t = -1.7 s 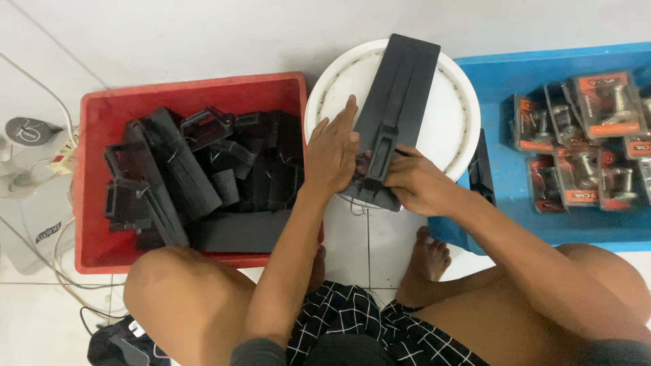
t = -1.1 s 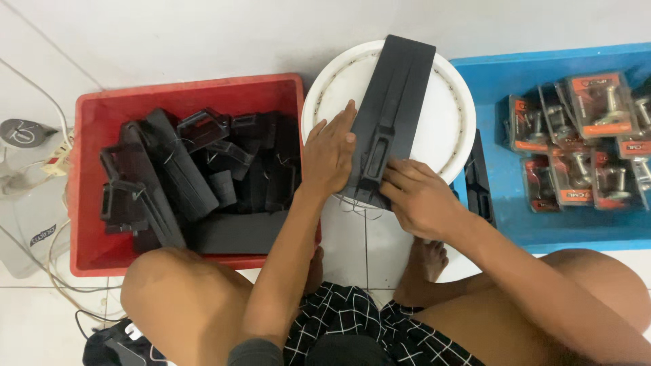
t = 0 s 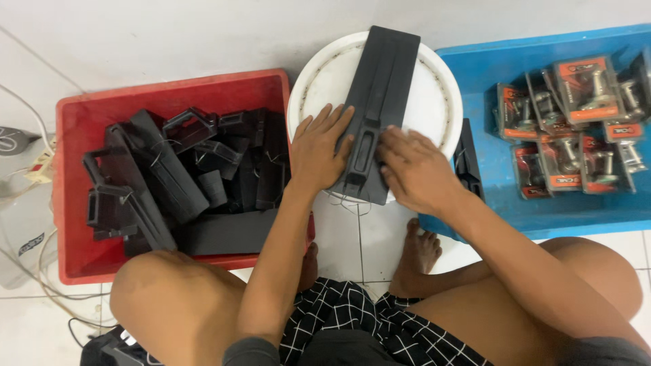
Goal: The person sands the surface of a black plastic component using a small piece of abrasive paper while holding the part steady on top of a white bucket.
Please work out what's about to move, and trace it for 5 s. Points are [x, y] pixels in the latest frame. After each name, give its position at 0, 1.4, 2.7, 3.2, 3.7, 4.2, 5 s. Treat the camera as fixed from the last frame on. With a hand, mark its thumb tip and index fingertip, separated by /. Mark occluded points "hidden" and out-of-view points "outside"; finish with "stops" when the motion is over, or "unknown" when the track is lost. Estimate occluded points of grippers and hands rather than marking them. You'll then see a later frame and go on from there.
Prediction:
small piece of abrasive paper: [399, 130] hidden [391, 125] [398, 80] [405, 36] [404, 24] [403, 55]
right hand: [380, 168]/[378, 150] [391, 201]/[375, 198] [399, 152]/[384, 140] [404, 111]/[391, 90] [413, 71]/[400, 44] [413, 57]/[400, 31] [404, 90]/[391, 67]

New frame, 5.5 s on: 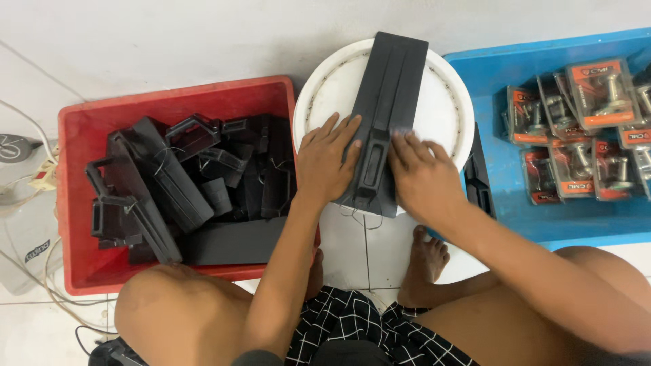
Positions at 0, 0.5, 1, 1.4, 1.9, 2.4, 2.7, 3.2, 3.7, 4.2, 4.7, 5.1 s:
small piece of abrasive paper: [401, 133] [394, 156] [387, 180] [389, 180] [392, 180] [391, 186] [391, 198] [392, 173] [392, 167] [393, 161] [393, 154] [403, 139]
right hand: [400, 172]/[387, 148] [392, 199]/[378, 190] [403, 199]/[387, 195] [404, 202]/[387, 202] [407, 196]/[396, 197] [402, 205]/[388, 199] [400, 216]/[391, 211] [401, 192]/[392, 188] [385, 186]/[382, 182] [387, 188]/[380, 190] [388, 181]/[392, 172] [396, 168]/[400, 161]

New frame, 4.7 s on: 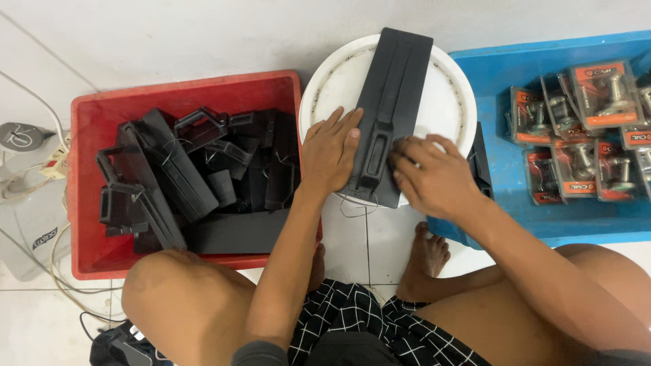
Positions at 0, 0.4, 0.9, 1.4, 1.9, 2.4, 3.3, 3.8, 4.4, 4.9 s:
small piece of abrasive paper: [397, 145] [407, 131] [402, 140] [355, 141] [353, 140] [360, 156] [399, 150] [393, 194] [396, 166] [393, 164]
left hand: [356, 130]/[362, 110] [357, 131]/[364, 111] [347, 130]/[355, 107] [335, 132]/[344, 100] [338, 130]/[340, 97] [339, 131]/[341, 96] [341, 129]/[344, 98] [344, 129]/[347, 101] [371, 137]/[366, 110] [380, 147]/[366, 110]
right hand: [392, 171]/[396, 162] [399, 159]/[404, 152] [399, 170]/[403, 166] [373, 179]/[358, 158] [377, 179]/[354, 157] [393, 172]/[377, 172] [402, 177]/[388, 172] [401, 208]/[395, 204] [389, 172]/[390, 152] [390, 157]/[381, 140]

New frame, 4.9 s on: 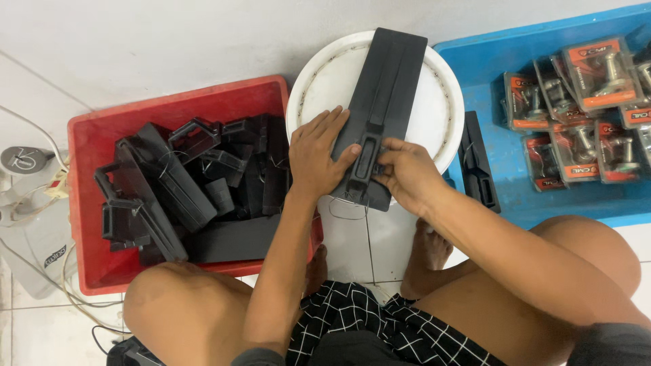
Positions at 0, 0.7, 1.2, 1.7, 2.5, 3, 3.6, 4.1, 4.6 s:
left hand: [364, 148]/[348, 111] [378, 182]/[365, 121] [375, 190]/[359, 117] [388, 193]/[350, 114] [385, 195]/[343, 112] [389, 191]/[343, 112] [385, 190]/[344, 112] [388, 190]/[333, 112] [390, 193]/[337, 114]
right hand: [377, 156]/[367, 139] [376, 159]/[368, 146] [377, 158]/[368, 144] [384, 159]/[374, 140] [405, 130]/[382, 139] [409, 116]/[375, 129] [399, 126]/[376, 138] [393, 128]/[375, 144] [387, 165]/[379, 145]

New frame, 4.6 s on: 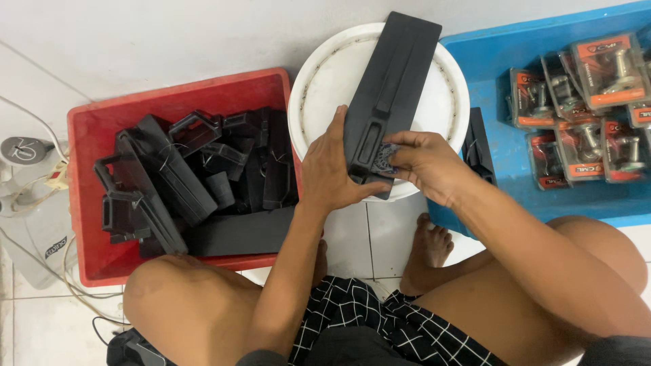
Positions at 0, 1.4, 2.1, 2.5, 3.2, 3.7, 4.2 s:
small piece of abrasive paper: [386, 159] [378, 175] [388, 133] [390, 136] [395, 137] stops
left hand: [392, 190]/[340, 108] [358, 157]/[330, 107] stops
right hand: [389, 161]/[382, 141] [391, 185]/[391, 128] [393, 133]/[402, 108] [399, 135]/[409, 114] [411, 138]/[412, 113] [386, 141]/[397, 131] [384, 134]/[398, 132]

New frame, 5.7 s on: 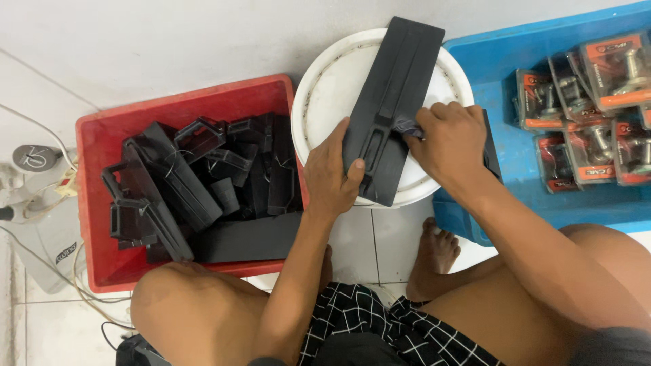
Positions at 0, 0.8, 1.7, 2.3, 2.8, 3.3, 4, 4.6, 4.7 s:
black plastic trowel with handle: [392, 110] [394, 112] [379, 115] [383, 124] stops
small piece of abrasive paper: [409, 126] [480, 72] [448, 111] [409, 138] [355, 138] [354, 145] [352, 154] [348, 136] [350, 154]
left hand: [362, 160]/[345, 119] [319, 145]/[342, 108] [367, 147]/[338, 115] [343, 116]/[334, 90] [339, 106]/[335, 83] [359, 99]/[366, 68] [345, 95]/[361, 66] [355, 93]/[360, 64] [355, 93]/[361, 66]
right hand: [413, 138]/[424, 129] [482, 79]/[485, 57] [451, 120]/[455, 109] [414, 142]/[409, 131] [367, 137]/[357, 131] [364, 142]/[354, 138] [373, 166]/[358, 152] [365, 146]/[353, 135] [368, 166]/[356, 155]

